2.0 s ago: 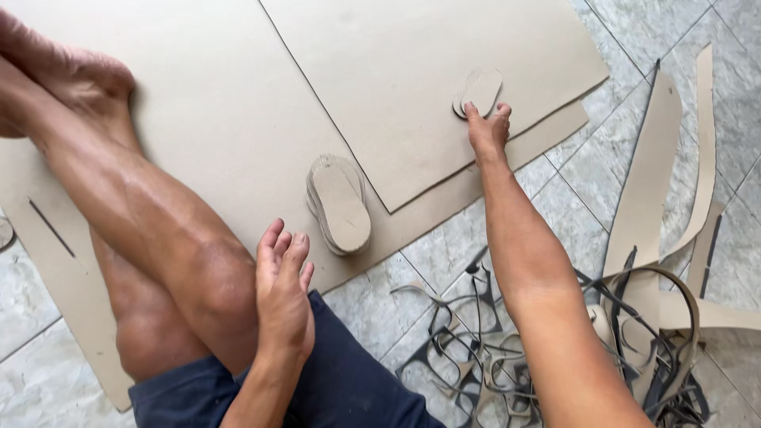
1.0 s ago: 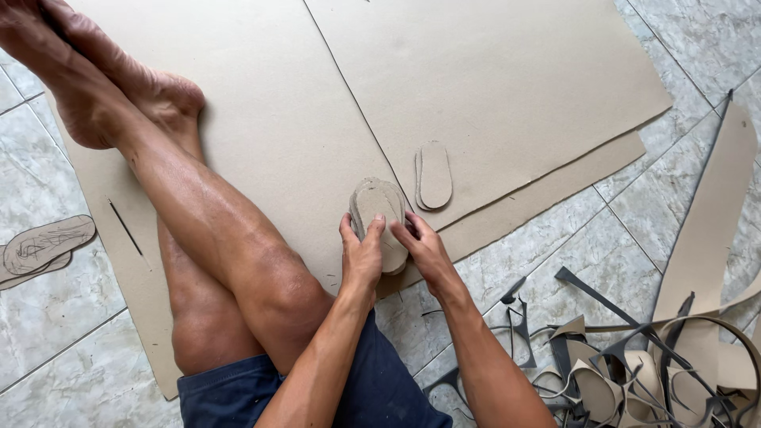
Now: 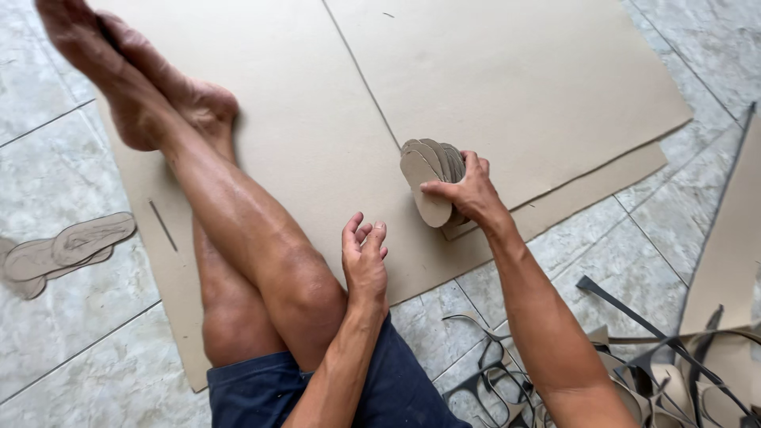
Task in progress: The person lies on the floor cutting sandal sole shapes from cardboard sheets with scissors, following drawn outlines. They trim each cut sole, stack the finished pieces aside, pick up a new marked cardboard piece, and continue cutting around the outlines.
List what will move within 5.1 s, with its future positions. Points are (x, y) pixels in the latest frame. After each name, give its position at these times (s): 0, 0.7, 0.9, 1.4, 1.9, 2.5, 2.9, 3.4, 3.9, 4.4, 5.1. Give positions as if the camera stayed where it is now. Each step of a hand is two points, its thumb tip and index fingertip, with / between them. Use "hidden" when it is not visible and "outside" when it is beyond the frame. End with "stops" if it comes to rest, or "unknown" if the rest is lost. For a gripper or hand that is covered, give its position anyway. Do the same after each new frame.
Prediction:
thick stack of cut soles: (433, 181) (363, 191) (381, 203) (368, 197) (376, 174) (377, 162) (384, 152) (376, 144) (387, 139) (379, 146) (371, 149)
left hand: (382, 226)/(364, 216) (376, 200)/(322, 139) (408, 236)/(378, 158) (357, 227)/(338, 164) (373, 239)/(358, 142) (361, 209)/(341, 139) (359, 206)/(345, 129) (347, 202)/(340, 145) (379, 201)/(371, 104) (356, 200)/(349, 116) (333, 204)/(353, 150)
right hand: (428, 184)/(468, 154) (351, 238)/(392, 164) (352, 238)/(403, 172) (364, 238)/(384, 159) (354, 216)/(399, 143) (379, 204)/(400, 128) (373, 201)/(408, 125) (376, 196)/(401, 116) (367, 186)/(414, 116) (367, 192)/(403, 123) (369, 192)/(393, 116)

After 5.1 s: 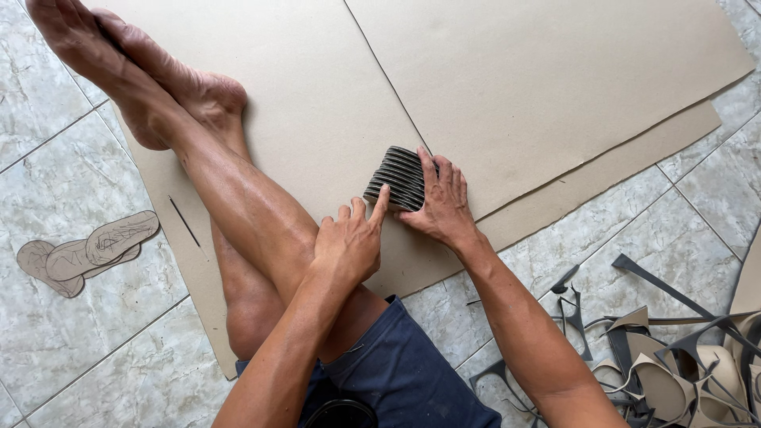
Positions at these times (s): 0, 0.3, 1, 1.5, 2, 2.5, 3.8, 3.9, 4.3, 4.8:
thick stack of cut soles: (398, 180) (402, 180) (411, 190) (400, 196) (385, 190) (438, 133) outside stops
left hand: (365, 243)/(382, 188) (368, 241)/(383, 191) (386, 248)/(389, 197) (375, 241)/(386, 174) (364, 210)/(355, 142) (350, 197)/(322, 149) outside outside outside outside
right hand: (399, 221)/(420, 147) (395, 220)/(419, 148) (394, 225)/(419, 156) (394, 228)/(418, 157) (391, 222)/(415, 155) (437, 107)/(442, 113) outside outside outside outside

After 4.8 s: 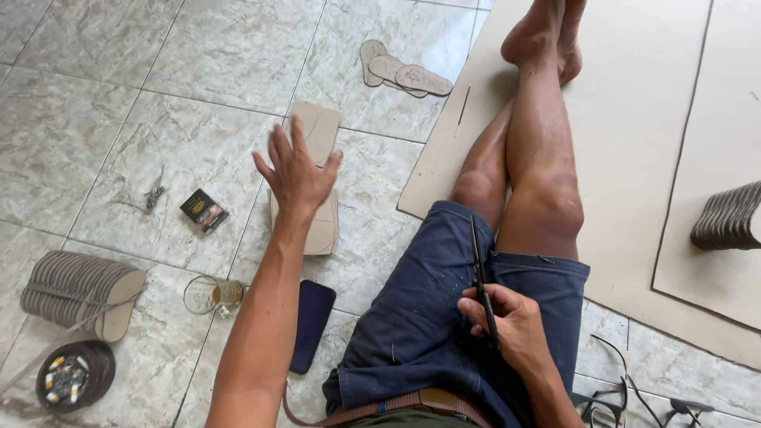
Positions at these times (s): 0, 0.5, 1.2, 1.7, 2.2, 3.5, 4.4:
black scissors: (482, 283) (495, 289) (504, 358) (506, 350) (509, 353) (526, 359) (537, 353)
large cardboard piece with sole outlines: (304, 224) (372, 225) (448, 219) (443, 216) (487, 252) (510, 280) (530, 300)
left hand: (343, 157)/(290, 116) (403, 252)/(370, 202) (440, 261)/(453, 270) (447, 268)/(456, 269) (478, 296)/(478, 313) (497, 308)/(498, 325) (498, 288)/(496, 306)
right hand: (464, 306)/(466, 298) (479, 304)/(474, 306) (506, 376)/(488, 383) (508, 384)/(478, 354) (520, 384)/(478, 325) (500, 364)/(502, 352) (505, 372)/(513, 355)

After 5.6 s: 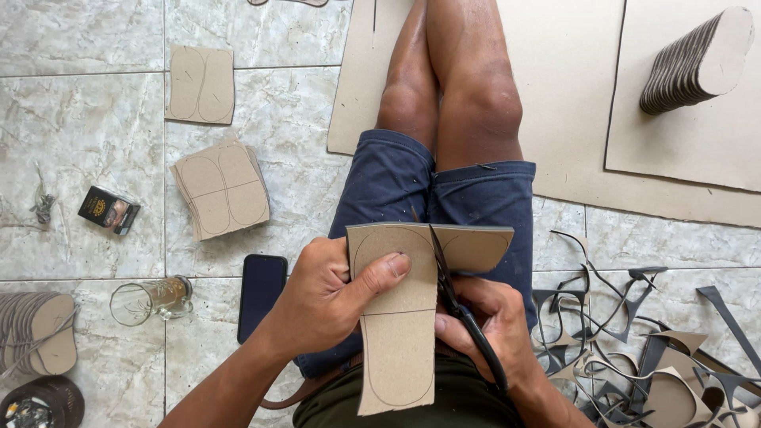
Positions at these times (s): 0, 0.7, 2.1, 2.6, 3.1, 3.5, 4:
black scissors: (451, 300) (452, 304) (467, 300) (477, 302) (461, 295) (459, 298) (470, 302)
large cardboard piece with sole outlines: (422, 285) (402, 314) hidden hidden hidden hidden hidden
single cardboard sole with dark backing: hidden hidden (360, 279) (368, 284) (349, 246) (351, 216) (374, 228)
left hand: (400, 266)/(410, 273) (406, 284)/(412, 297) (412, 270)/(422, 273) (415, 278)/(423, 276) (400, 266)/(403, 264) (388, 234)/(390, 231) (381, 233)/(391, 235)
right hand: (436, 320)/(434, 305) (438, 331)/(443, 313) (461, 340)/(449, 310) (483, 344)/(458, 304) (467, 346)/(436, 301) (462, 354)/(439, 314) (472, 363)/(449, 321)

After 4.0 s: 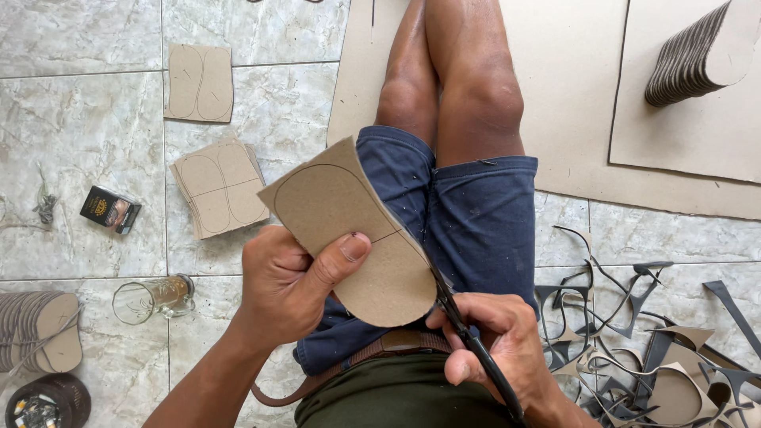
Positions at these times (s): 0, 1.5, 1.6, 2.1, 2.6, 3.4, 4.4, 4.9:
black scissors: (452, 309) (482, 333) (480, 325) (474, 316) (471, 322) (459, 309) (464, 304) (461, 299)
single cardboard sole with dark backing: (353, 238) (422, 298) (425, 307) (435, 329) (432, 340) (388, 347) (359, 301) (348, 287)
left hand: (359, 244)/(372, 244) (416, 271)/(429, 278) (417, 266)/(427, 273) (430, 281)/(444, 282) (428, 288)/(445, 286) (415, 297)/(431, 305) (408, 279)/(422, 290) (398, 272)/(406, 288)
right hand: (449, 371)/(433, 326) (442, 356)/(454, 334) (441, 350)/(447, 318) (441, 350)/(440, 316) (450, 331)/(446, 299) (441, 344)/(447, 331) (466, 341)/(437, 297) (460, 342)/(432, 303)

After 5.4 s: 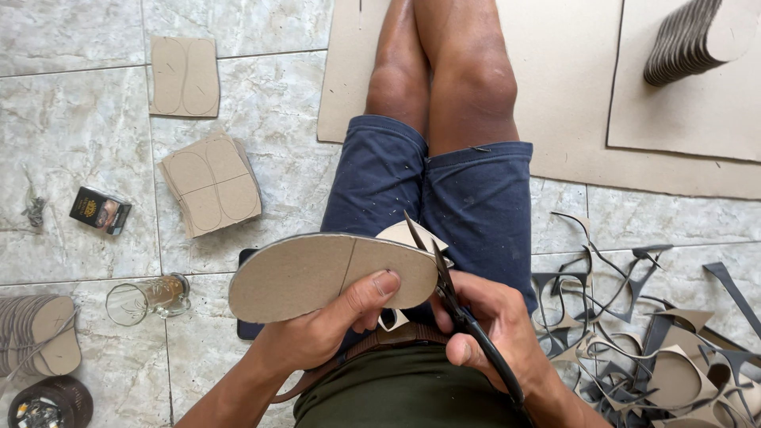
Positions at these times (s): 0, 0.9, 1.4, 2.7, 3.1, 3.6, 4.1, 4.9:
black scissors: (452, 304) (445, 307) (503, 282) (619, 200) (581, 234) (517, 268) (467, 286) (460, 328)
large cardboard piece with sole outlines: (408, 238) (408, 238) (408, 238) (387, 299) (374, 306) (396, 244) (369, 266) (406, 327)
single cardboard sole with dark backing: (333, 278) (336, 246) (416, 270) (566, 102) stops
left hand: (386, 279)/(387, 300) (371, 269)/(367, 273) (411, 260)/(411, 217) (398, 263)/(396, 233) (422, 272)/(424, 243) (416, 276)/(432, 270) (372, 258)/(373, 232) (397, 284)/(412, 289)
right hand: (457, 351)/(428, 308) (431, 356)/(444, 330) (470, 334)/(448, 308) (590, 196)/(591, 205) (552, 237)/(549, 237) (486, 289)/(484, 270) (460, 319)/(446, 315) (417, 340)/(415, 298)

